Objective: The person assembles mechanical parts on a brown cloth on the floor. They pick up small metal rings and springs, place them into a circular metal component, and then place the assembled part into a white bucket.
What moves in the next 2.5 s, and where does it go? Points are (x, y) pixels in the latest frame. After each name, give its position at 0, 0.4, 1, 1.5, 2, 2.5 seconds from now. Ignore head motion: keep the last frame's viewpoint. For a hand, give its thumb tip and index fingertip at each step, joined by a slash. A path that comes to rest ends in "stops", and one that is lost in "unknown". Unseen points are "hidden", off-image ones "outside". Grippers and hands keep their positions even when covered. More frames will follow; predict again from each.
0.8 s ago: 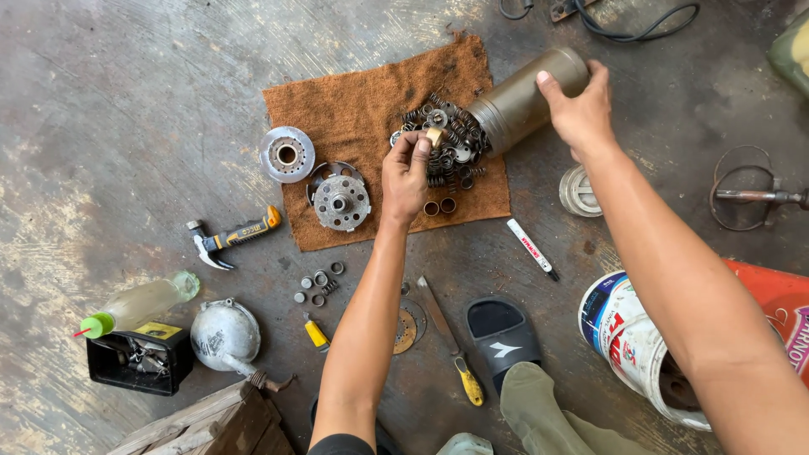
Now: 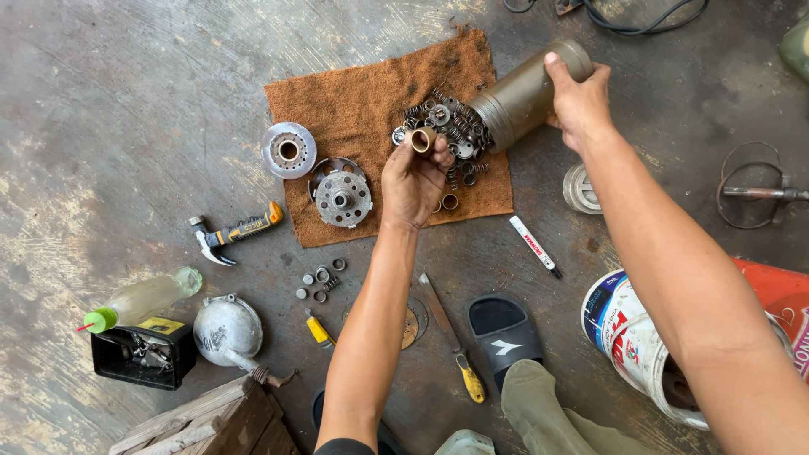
brownish translucent plastic jar: (528, 96) (526, 87) (534, 88) (527, 92) (509, 104) (512, 104)
bunch of metal springs and washers: (455, 131) (455, 131) (455, 131) (455, 139) (456, 132) (439, 120)
left hand: (411, 137)/(428, 129) (403, 132)/(415, 119) (404, 136)/(431, 136) (435, 140)/(443, 126) (464, 137)/(454, 121) (463, 129)/(456, 116)
right hand: (550, 58)/(582, 62) (544, 61)/(582, 41) (561, 49)/(585, 41) (555, 48)/(569, 40) (533, 54)/(535, 56) (526, 57)/(536, 51)

